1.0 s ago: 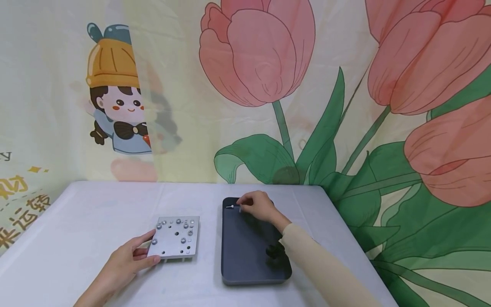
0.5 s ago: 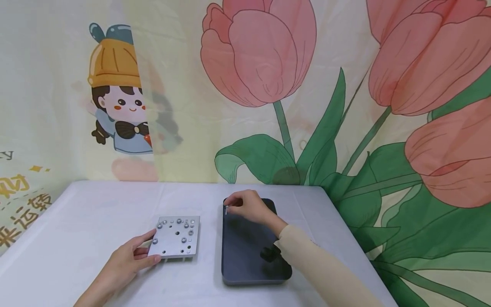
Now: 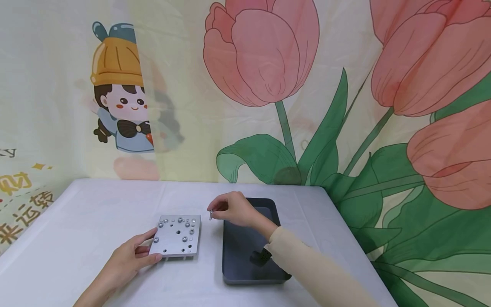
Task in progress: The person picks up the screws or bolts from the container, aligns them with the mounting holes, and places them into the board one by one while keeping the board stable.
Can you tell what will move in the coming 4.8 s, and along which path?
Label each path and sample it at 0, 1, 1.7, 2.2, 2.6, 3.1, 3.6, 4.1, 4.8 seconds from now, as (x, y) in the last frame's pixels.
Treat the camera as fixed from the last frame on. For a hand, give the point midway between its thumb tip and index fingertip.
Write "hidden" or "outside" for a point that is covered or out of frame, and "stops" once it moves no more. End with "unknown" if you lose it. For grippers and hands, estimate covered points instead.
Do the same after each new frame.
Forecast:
small silver screw: (211, 215) (190, 240) (190, 245) stops
right hand: (208, 215) (188, 240) (189, 245) (213, 211) (231, 202) (233, 209) stops

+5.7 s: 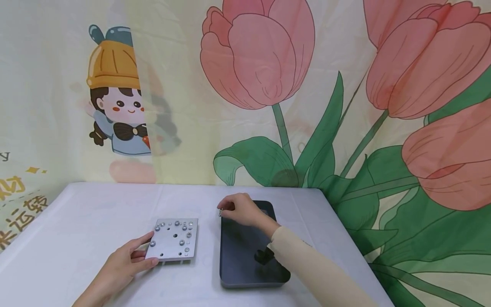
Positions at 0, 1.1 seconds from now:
small silver screw: (220, 212) (185, 223)
right hand: (217, 213) (185, 225)

